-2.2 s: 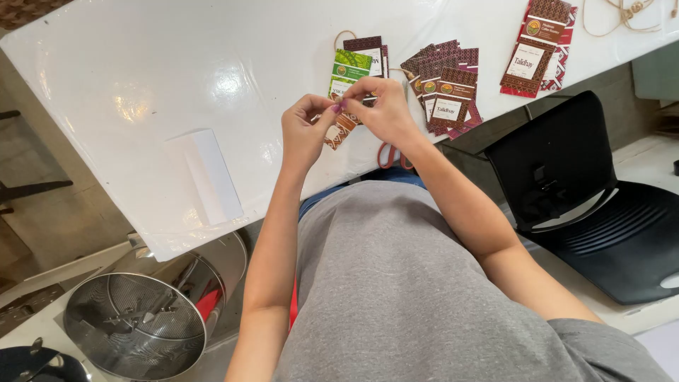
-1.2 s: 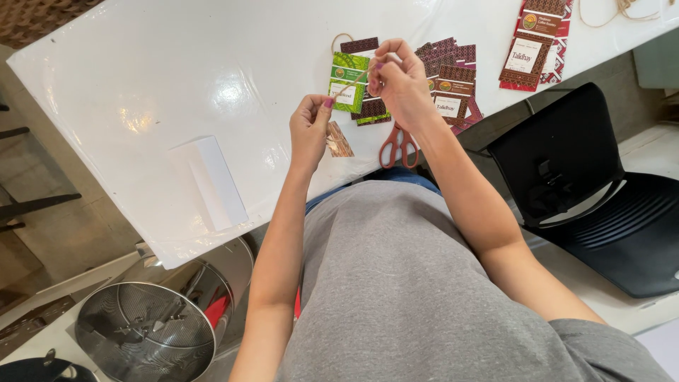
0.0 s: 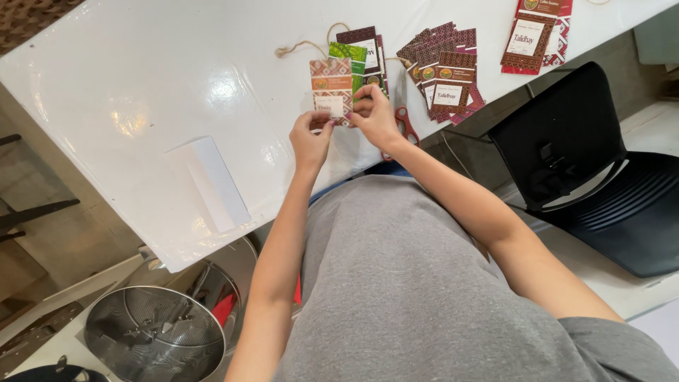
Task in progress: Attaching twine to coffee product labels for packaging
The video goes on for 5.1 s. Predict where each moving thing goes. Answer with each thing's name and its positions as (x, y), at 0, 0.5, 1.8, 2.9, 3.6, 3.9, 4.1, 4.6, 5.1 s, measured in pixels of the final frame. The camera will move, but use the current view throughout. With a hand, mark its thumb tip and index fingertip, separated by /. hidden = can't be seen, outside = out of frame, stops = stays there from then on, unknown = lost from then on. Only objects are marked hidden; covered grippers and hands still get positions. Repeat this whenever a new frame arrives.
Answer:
orange patterned label: (332, 91) (333, 81) (434, 63) (440, 69) stops
short piece of twine: (301, 45) (299, 29) (336, 131) (345, 114) (341, 118) (344, 117) stops
left hand: (333, 122)/(327, 116) (331, 133)/(330, 123) (323, 142)/(318, 144) (346, 114)/(343, 110) (337, 123)/(329, 101) (337, 128)/(332, 94) (336, 129)/(334, 94) (341, 126)/(338, 93) (343, 122)/(341, 85)
right hand: (347, 115)/(355, 95) (354, 95)/(355, 85) (445, 81)/(450, 76) (350, 109)/(345, 112) (345, 116)/(345, 114) (348, 116)/(351, 118) (348, 118)/(349, 121) (351, 118)/(350, 118) (354, 113)/(354, 118)

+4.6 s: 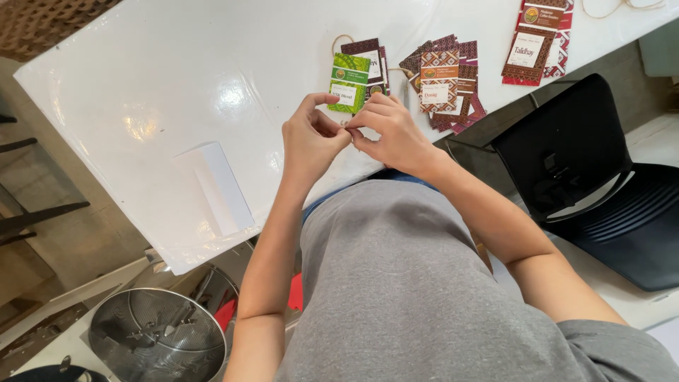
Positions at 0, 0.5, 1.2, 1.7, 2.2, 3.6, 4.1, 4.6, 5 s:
left hand: (341, 135)/(338, 103) (343, 131)/(341, 96) (350, 123)/(349, 118) (346, 129)/(348, 123) (355, 127)/(348, 119) (347, 128)/(345, 119) (341, 129)/(341, 126) (334, 133)/(335, 130) (342, 141)/(343, 139)
right hand: (351, 127)/(350, 128) (353, 122)/(353, 127) (357, 115)/(356, 118) (355, 123)/(354, 123) (352, 118)/(352, 119) (355, 116)/(350, 122) (348, 118)/(344, 122) (358, 115)/(359, 118) (349, 125)/(348, 130)

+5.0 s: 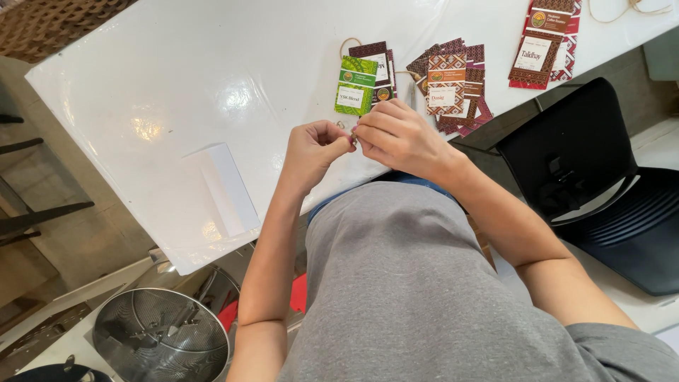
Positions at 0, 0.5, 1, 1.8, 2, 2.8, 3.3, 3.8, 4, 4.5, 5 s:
short piece of twine: (349, 132) (357, 135) (357, 117) (359, 128) (362, 119) (363, 122) (358, 134) (366, 125) (362, 121) (362, 122) (369, 136)
left hand: (351, 144)/(352, 142) (354, 140)/(358, 140) (360, 133)/(358, 130) (350, 124)/(350, 119) (365, 129)/(361, 120) (361, 130)/(361, 125) (349, 130)/(351, 126) (372, 130)/(359, 112) (368, 125)/(360, 119) (366, 129)/(361, 128) (362, 133)/(367, 134)
right hand: (360, 128)/(359, 133) (361, 133)/(363, 136) (366, 123)/(363, 132) (367, 130)/(365, 128) (366, 129)/(363, 127) (368, 125)/(368, 124) (366, 132)/(368, 131) (369, 125)/(370, 122) (364, 127)/(363, 120) (363, 129)/(363, 125) (370, 137)/(374, 117)

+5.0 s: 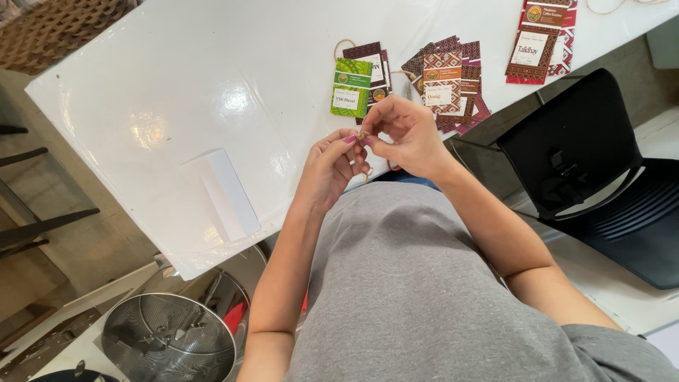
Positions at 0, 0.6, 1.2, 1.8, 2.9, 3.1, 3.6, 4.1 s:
short piece of twine: (362, 140) (356, 132) (371, 143) (367, 159) (435, 129) (501, 83) outside hidden
bundle of twine strands: (622, 4) (622, 4) (622, 4) (622, 4) (622, 4) (622, 4) (622, 4) outside
left hand: (355, 137)/(361, 138) (354, 139)/(363, 135) (361, 150)/(369, 145) (365, 153)/(367, 156) (398, 152)/(410, 151) (433, 102)/(443, 102) outside outside
right hand: (363, 141)/(366, 122) (362, 141)/(364, 131) (372, 146)/(387, 140) (373, 154)/(376, 151) (474, 94)/(493, 89) (574, 54)/(591, 50) outside outside

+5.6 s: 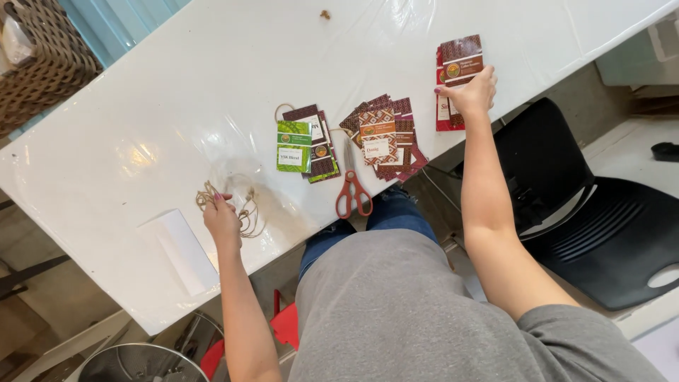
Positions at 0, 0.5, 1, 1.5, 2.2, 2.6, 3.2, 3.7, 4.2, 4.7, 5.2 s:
bundle of twine strands: (231, 207) (226, 175) (224, 169) (216, 172) (221, 181) stops
stack of brown and red labels: (459, 81) outside outside outside hidden hidden hidden hidden hidden hidden hidden
small green label: (294, 146) (294, 146) (294, 146) (294, 146) (279, 162) (262, 167) (325, 185) (362, 172) (339, 195) stops
small green label: hidden hidden hidden hidden (294, 159) (299, 166) (345, 155) (386, 140) (383, 148) stops
dark brown Marahon label: (314, 137) (314, 137) (314, 137) (314, 137) (314, 137) (314, 137) (314, 137) (309, 145) (301, 156) (294, 160) (279, 180)
left hand: (215, 196)/(230, 198) (235, 174)/(225, 161) (239, 171)/(237, 161) (255, 167)/(241, 165) (289, 168)/(284, 169) (264, 170)/(272, 165) (317, 168)/(312, 162) (322, 163)/(290, 149) (307, 174)/(292, 165) (298, 176)/(262, 167) (296, 175)/(288, 166)
right hand: (436, 87)/(483, 71) (372, 1)/outside (325, 13)/(321, 19) outside (307, 166)/(315, 153) (317, 163)/(316, 163) (345, 163)/(349, 164) (382, 150)/(397, 129) (309, 164)/(294, 111) (312, 139)/(309, 135) (312, 183)/(322, 170)

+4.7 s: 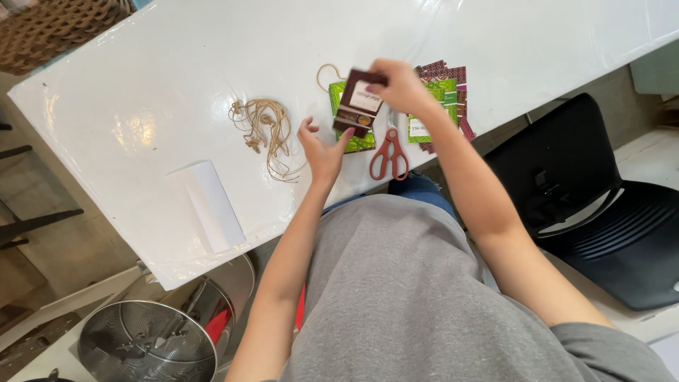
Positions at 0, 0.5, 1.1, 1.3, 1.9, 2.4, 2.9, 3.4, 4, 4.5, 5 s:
dark brown Marahon label: (360, 103) (349, 120) (367, 117) (388, 109) (439, 99) (459, 92) (498, 87) stops
large green label: (348, 125) (348, 125) (348, 125) (348, 125) (374, 122) (360, 119) (379, 132) (430, 105) (441, 107) stops
small green label: hidden hidden hidden hidden hidden hidden (351, 95) (352, 107) (349, 117) (373, 111) (401, 108)
left hand: (350, 129)/(310, 118) (348, 128)/(341, 117) (330, 124)/(333, 110) (342, 133)/(329, 125) (350, 134)/(335, 125) (328, 147)/(311, 125) (330, 124)/(303, 96) (363, 127)/(331, 106) (334, 126)/(341, 104) (365, 109)/(354, 80) (358, 117)/(348, 94)
right hand: (372, 90)/(370, 84) (365, 137)/(377, 125) (376, 131)/(379, 118) (393, 123)/(398, 111) (433, 116)/(439, 104) (414, 119)/(415, 99) (381, 124)/(377, 124) (424, 109)/(422, 105) (444, 109)/(463, 89) (384, 120)/(385, 115) (408, 112)/(412, 112)

